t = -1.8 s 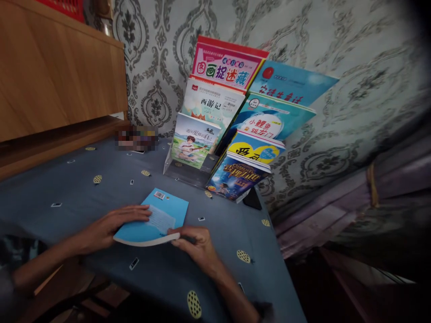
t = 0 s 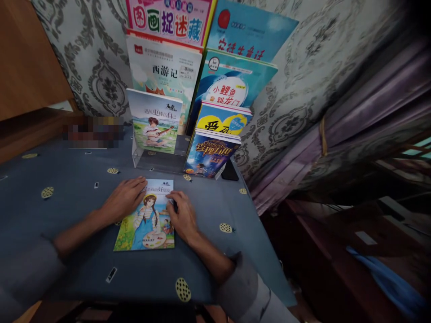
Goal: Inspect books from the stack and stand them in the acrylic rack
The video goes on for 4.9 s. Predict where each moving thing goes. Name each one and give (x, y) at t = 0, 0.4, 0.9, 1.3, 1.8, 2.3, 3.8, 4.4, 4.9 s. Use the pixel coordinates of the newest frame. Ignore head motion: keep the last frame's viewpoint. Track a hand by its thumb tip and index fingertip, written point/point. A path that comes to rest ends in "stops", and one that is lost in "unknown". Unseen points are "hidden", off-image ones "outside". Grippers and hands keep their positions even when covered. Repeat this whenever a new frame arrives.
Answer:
light blue book with a girl on the cover: (148, 216) (147, 216) (147, 218) (147, 216) (149, 209) (147, 207) (148, 216) (146, 217) (156, 215)
left hand: (145, 193)/(148, 185) (164, 192)/(172, 186) (163, 188)/(171, 182) (166, 194)/(173, 188) (171, 247)/(187, 234) (170, 256)/(184, 239) (140, 194)/(143, 182) (141, 181)/(142, 181) (154, 165)/(159, 181)
right hand: (169, 204)/(163, 198) (169, 204)/(162, 199) (170, 195)/(162, 188) (176, 188)/(167, 180) (171, 190)/(166, 181) (168, 194)/(164, 185) (145, 219)/(160, 191) (144, 219)/(157, 192) (159, 197)/(161, 187)

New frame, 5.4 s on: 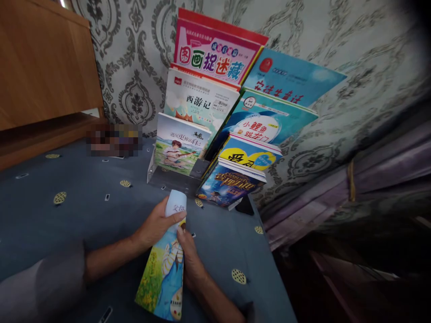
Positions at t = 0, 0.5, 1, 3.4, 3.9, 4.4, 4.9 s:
light blue book with a girl on the cover: (166, 256) (157, 256) (157, 224) (177, 141) (181, 145) stops
left hand: (191, 212)/(180, 206) (185, 216)/(180, 202) (169, 203)/(170, 194) unknown
right hand: (176, 226)/(167, 225) (177, 228)/(165, 235) (171, 224)/(182, 192) (197, 153)/(194, 146) (195, 158)/(200, 144) (193, 160)/(198, 145) (193, 160)/(196, 146)

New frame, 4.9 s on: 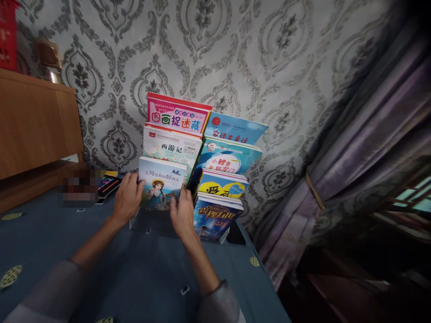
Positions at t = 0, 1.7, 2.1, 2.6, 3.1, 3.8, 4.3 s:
black book with red trim: (88, 186) (93, 188) (75, 222) (87, 310) (123, 306) (124, 303) (121, 307)
left hand: (143, 180)/(143, 178) (105, 200)/(105, 196) (50, 250)/(74, 233) outside outside/(109, 299) (134, 262)/(144, 252) (149, 255)/(163, 248)
right hand: (174, 198)/(176, 183) (184, 191)/(182, 171) (171, 200)/(167, 180) (107, 300)/(103, 292) (127, 320)/(133, 281) (139, 312)/(147, 272) (138, 309)/(148, 269)

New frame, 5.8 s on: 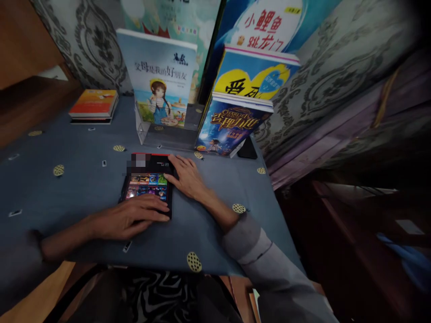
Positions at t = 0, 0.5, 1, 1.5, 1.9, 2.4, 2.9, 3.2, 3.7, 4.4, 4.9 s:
black book with red trim: (147, 187) (146, 184) (147, 184) (147, 186) (147, 184) (132, 187) (130, 177) (131, 178) (131, 177) (142, 181) (146, 177)
left hand: (150, 215)/(168, 217) (127, 159)/(138, 156) (126, 158)/(139, 155) (128, 160)/(139, 156) (129, 160)/(139, 156) (148, 159)/(155, 154) (164, 194)/(164, 172) (163, 188)/(164, 177) (161, 186)/(163, 177) (122, 179)/(127, 170) (138, 173)/(139, 163)
right hand: (163, 173)/(166, 157) (154, 171)/(153, 160) (119, 211)/(112, 201) (142, 188)/(141, 171) (161, 169)/(158, 157) (169, 182)/(163, 173) (175, 183)/(164, 173) (176, 182)/(165, 172) (176, 182)/(166, 173) (167, 183)/(161, 172) (168, 181)/(162, 168)

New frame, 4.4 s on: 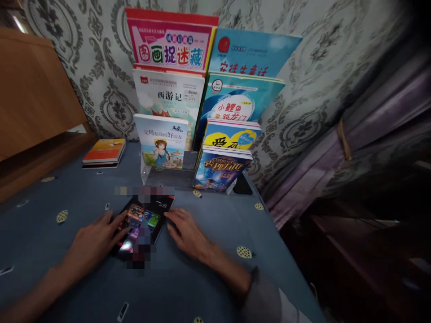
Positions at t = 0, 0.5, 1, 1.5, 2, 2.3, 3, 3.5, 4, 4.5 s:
black book with red trim: (143, 224) (147, 219) (146, 219) (143, 220) (144, 218) (146, 218) (145, 217) (145, 219) (144, 221) (152, 202)
left hand: (124, 223)/(129, 212) (140, 216)/(141, 205) (154, 232)/(164, 216) (141, 250)/(156, 241) (153, 250)/(160, 237) (164, 221)/(171, 209) (140, 204)/(141, 192) (133, 201)/(132, 192) (134, 202)/(140, 192) (133, 203)/(140, 194)
right hand: (168, 227)/(162, 215) (168, 223)/(163, 210) (170, 222)/(163, 210) (170, 222)/(161, 212) (170, 222)/(162, 214) (174, 219)/(166, 204) (163, 229)/(164, 211) (163, 232)/(162, 212) (168, 221)/(168, 203) (177, 212)/(169, 209)

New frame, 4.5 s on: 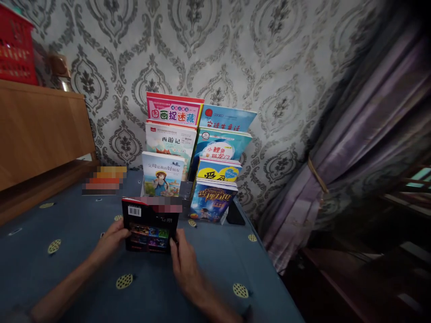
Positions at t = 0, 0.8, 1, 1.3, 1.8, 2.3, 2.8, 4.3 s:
black book with red trim: (150, 228) (159, 163) (162, 164) (162, 165) (165, 169) (165, 171) (165, 173) (164, 174)
left hand: (132, 229)/(139, 220) (149, 165)/(148, 152) unknown
right hand: (173, 239)/(166, 236) (179, 176)/(175, 174) (182, 176)/(177, 173) (182, 176)/(177, 175) (183, 179)/(178, 177) (181, 181)/(178, 177) (181, 183)/(180, 178) (175, 185)/(180, 173)

